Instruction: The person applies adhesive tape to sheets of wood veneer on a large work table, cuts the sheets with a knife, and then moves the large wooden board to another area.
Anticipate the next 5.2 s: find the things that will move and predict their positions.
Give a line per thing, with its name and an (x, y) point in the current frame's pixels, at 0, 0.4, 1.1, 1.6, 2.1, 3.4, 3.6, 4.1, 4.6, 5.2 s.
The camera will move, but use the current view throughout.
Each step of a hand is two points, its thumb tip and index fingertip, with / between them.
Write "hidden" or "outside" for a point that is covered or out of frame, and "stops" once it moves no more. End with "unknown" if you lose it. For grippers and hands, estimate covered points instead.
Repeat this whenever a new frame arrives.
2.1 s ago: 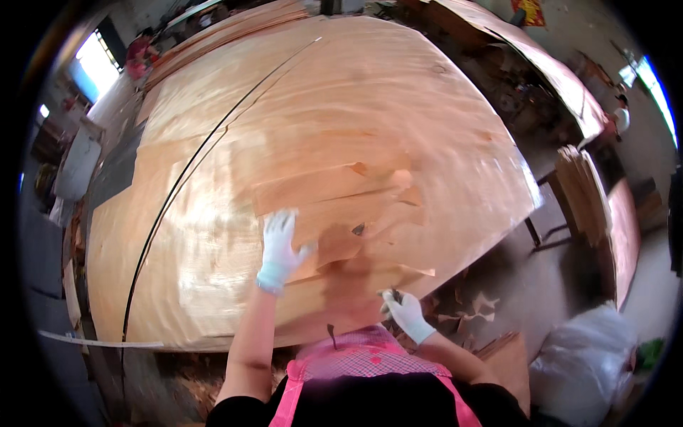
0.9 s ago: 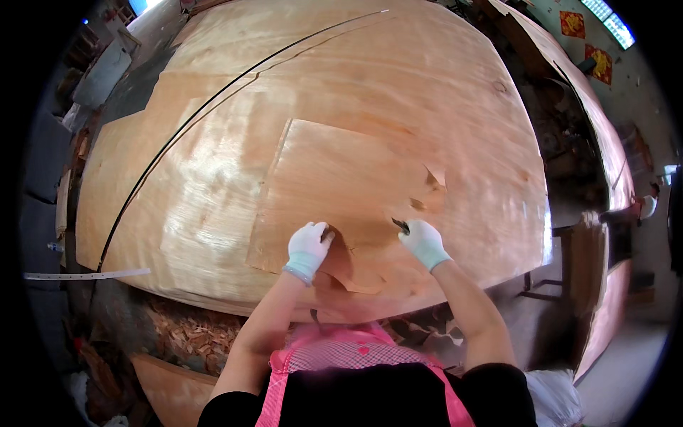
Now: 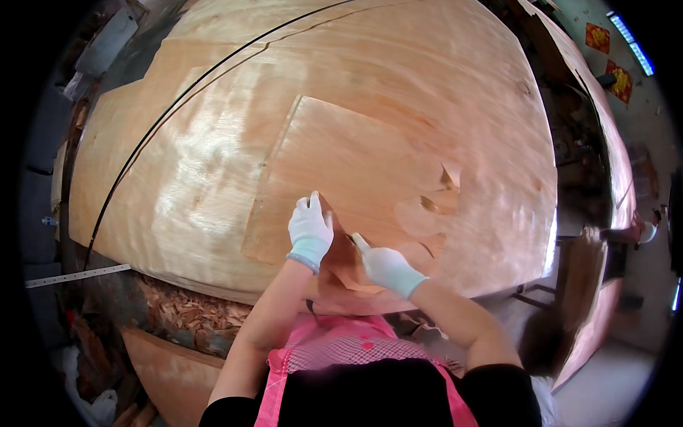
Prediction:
thin veneer sheet with cut-outs: (347, 187) (347, 187) (347, 187) (353, 194) (355, 188) (173, 174) (188, 187) (198, 186) stops
small dark knife: (353, 240) hidden hidden (408, 233) (353, 230) (362, 224) (362, 223) (202, 207) (92, 235) (188, 284)
left hand: (328, 215)/(314, 193) (341, 220)/(313, 192) (341, 221)/(318, 190) (337, 220)/(311, 184) (301, 250)/(280, 206) (134, 259)/(131, 244) (163, 270)/(163, 255) (106, 268)/(106, 250) (109, 262)/(110, 248) (142, 285)/(136, 267)
right hand: (368, 263)/(359, 234) (441, 223)/(414, 227) (409, 250)/(392, 226) (402, 232)/(407, 206) (359, 236)/(354, 215) (369, 225)/(360, 212) (366, 225)/(362, 211) (215, 213)/(188, 200) (90, 250)/(87, 230) (172, 288)/(179, 286)

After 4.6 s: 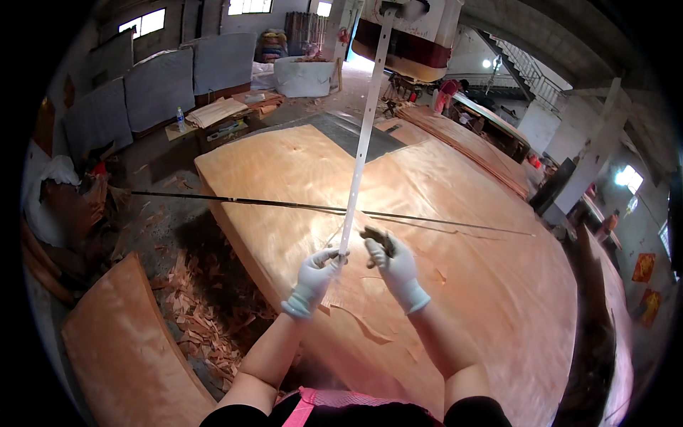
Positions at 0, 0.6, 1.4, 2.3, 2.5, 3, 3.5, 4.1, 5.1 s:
small dark knife: (379, 238) (389, 327) (442, 382) (462, 371) (461, 373) (473, 363) (469, 395) (467, 398) (448, 398)
long white perforated dispenser tape: (364, 144) (387, 171) (527, 281) stops
short white tape strip: hidden hidden (428, 375) (444, 356) (441, 357) (440, 357) (463, 380) (461, 364) (440, 373)
left hand: (340, 258)/(345, 252) (369, 300)/(371, 286) (422, 377)/(419, 380) (443, 355)/(438, 359) (434, 362)/(425, 367) (446, 358)/(440, 362) (460, 383)/(454, 388) (461, 364)/(454, 367) (438, 377)/(427, 381)
right hand: (368, 241)/(367, 228) (374, 320)/(372, 323) (439, 379)/(440, 370) (455, 368)/(455, 354) (450, 374)/(447, 356) (470, 365)/(471, 350) (472, 395)/(471, 380) (462, 397)/(459, 380) (442, 392)/(440, 375)

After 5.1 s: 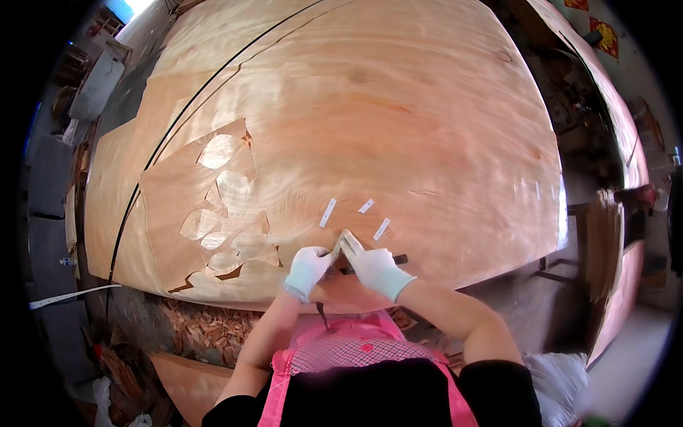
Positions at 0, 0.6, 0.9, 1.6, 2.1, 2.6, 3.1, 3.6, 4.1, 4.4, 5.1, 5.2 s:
thin veneer sheet with cut-outs: (203, 209) (203, 209) (203, 209) (203, 209) (203, 209) (203, 209) (191, 209) (180, 204) (187, 211) (167, 213) (145, 224) (111, 244)
small dark knife: (376, 265) (405, 217) (436, 221) (419, 223) (396, 222) (231, 294) (171, 280) (173, 248) (204, 269) (192, 283) (193, 288) (159, 283)
long thin black rod: (184, 111) (184, 111) (184, 111) (184, 111) (184, 111) (184, 111) (184, 111) (184, 111) (116, 247) (109, 221) (104, 197) (104, 197)
short white tape strip: (340, 242) (346, 212) (394, 192) (362, 206) hidden hidden hidden hidden hidden hidden hidden hidden
left hand: (339, 251)/(333, 262) (342, 216)/(343, 221) (393, 193)/(390, 200) (369, 216)/(350, 224) (227, 290)/(233, 289) (209, 324)/(214, 319) (182, 343)/(185, 338) (136, 308)/(140, 305) (111, 302)/(113, 300) (106, 257)/(111, 258) (117, 256)/(121, 250) (117, 259)/(115, 243)
right hand: (362, 263)/(344, 242) (412, 226)/(404, 198) (431, 221)/(420, 193) (417, 222)/(406, 193) (399, 227)/(393, 197) (236, 296)/(217, 275) (174, 285)/(167, 273) (174, 261)/(174, 246) (202, 277)/(207, 267) (187, 282)/(198, 278) (186, 278)/(193, 280) (153, 272)/(158, 275)

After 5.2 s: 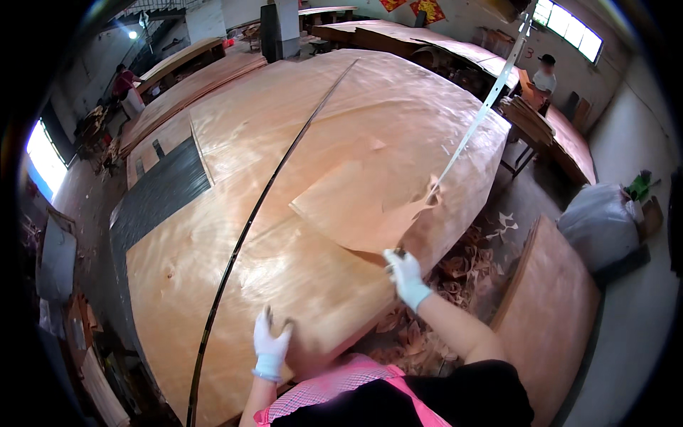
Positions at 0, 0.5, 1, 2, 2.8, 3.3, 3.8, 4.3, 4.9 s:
thin veneer sheet with cut-outs: (363, 205) (249, 275) (167, 333) (117, 390) (117, 390) (158, 350) (114, 299) (169, 289) (170, 296)
small dark knife: (399, 254) (336, 305) (282, 339) (209, 378) (249, 391) (271, 377) (262, 363) (220, 342) (208, 300)
long thin black rod: (248, 227) (248, 227) (248, 227) (222, 336) (237, 277) stops
left hand: (285, 325)/(267, 310) (230, 290)/(232, 287) (180, 351)/(169, 349) outside (200, 378)/(176, 376) (178, 342)/(175, 336) (117, 339)/(115, 330) (175, 349)/(175, 348) (165, 357)/(162, 350)
right hand: (384, 252)/(388, 255) (329, 310)/(322, 301) (351, 330)/(361, 342) (212, 374)/(209, 372) (252, 393)/(234, 379) (277, 380)/(259, 364) (266, 363)/(249, 353) (221, 342)/(208, 332) (206, 308)/(211, 304)

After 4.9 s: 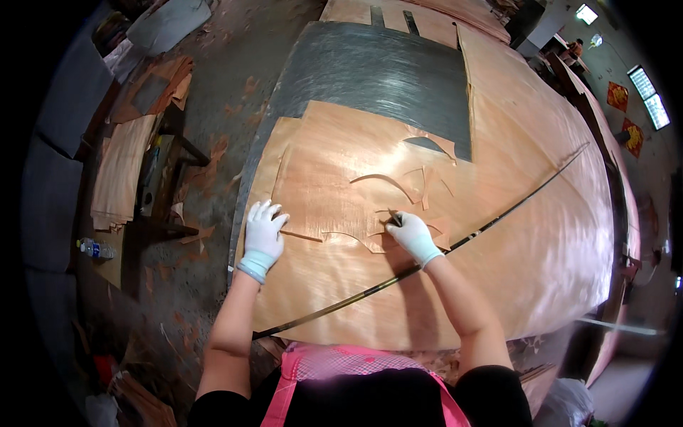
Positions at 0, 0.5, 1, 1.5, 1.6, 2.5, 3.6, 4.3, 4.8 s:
thin veneer sheet with cut-outs: (357, 176) (351, 176) (351, 176) (351, 176) (351, 176) (351, 176) (354, 149) (367, 67) (503, 100)
small dark knife: (395, 219) (377, 231) (344, 231) (351, 235) (352, 236) (363, 243) (367, 239) (357, 267) (514, 324)
left hand: (283, 229)/(288, 219) (340, 231)/(331, 214) (332, 228)/(324, 208) (347, 228)/(322, 207) (347, 228)/(321, 207) (344, 227)/(318, 203) (300, 156)/(303, 138) (347, 116)/(357, 92) (529, 203)/(546, 181)
right hand: (388, 225)/(392, 223) (372, 238)/(374, 223) (356, 248)/(349, 225) (385, 231)/(362, 219) (364, 228)/(342, 219) (372, 242)/(365, 224) (377, 249)/(361, 234) (358, 279)/(364, 256) (508, 321)/(514, 310)

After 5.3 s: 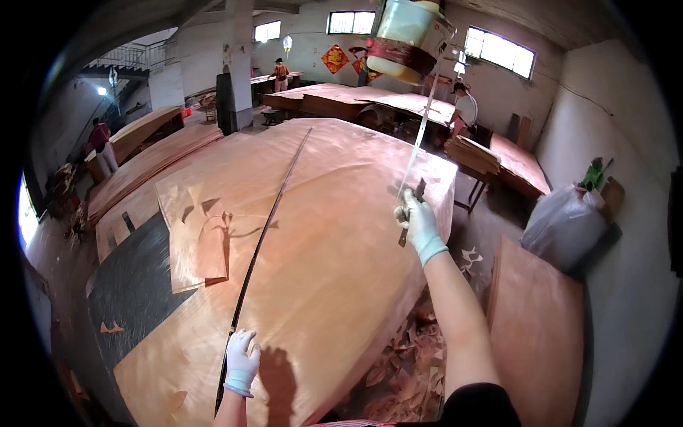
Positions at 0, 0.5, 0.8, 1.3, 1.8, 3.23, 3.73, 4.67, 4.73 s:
small dark knife: (412, 211) (388, 243) (349, 345) (280, 382) (198, 397) (199, 396) (209, 397) outside outside
long white perforated dispenser tape: (420, 133) (403, 165) (418, 155) (418, 155) (418, 155) (418, 155) hidden hidden hidden
short white tape strip: hidden hidden (332, 338) (262, 387) outside (175, 409) (197, 399) outside outside
left hand: (256, 347)/(252, 335) (274, 341)/(271, 331) (328, 329)/(323, 319) (251, 387)/(258, 381) outside (179, 418)/(185, 421) (196, 396)/(201, 396) outside outside
right hand: (407, 190)/(398, 194) (368, 243)/(370, 246) (331, 345)/(334, 347) (271, 390)/(263, 382) (200, 397)/(191, 394) (203, 407)/(186, 408) (214, 394)/(195, 389) outside outside

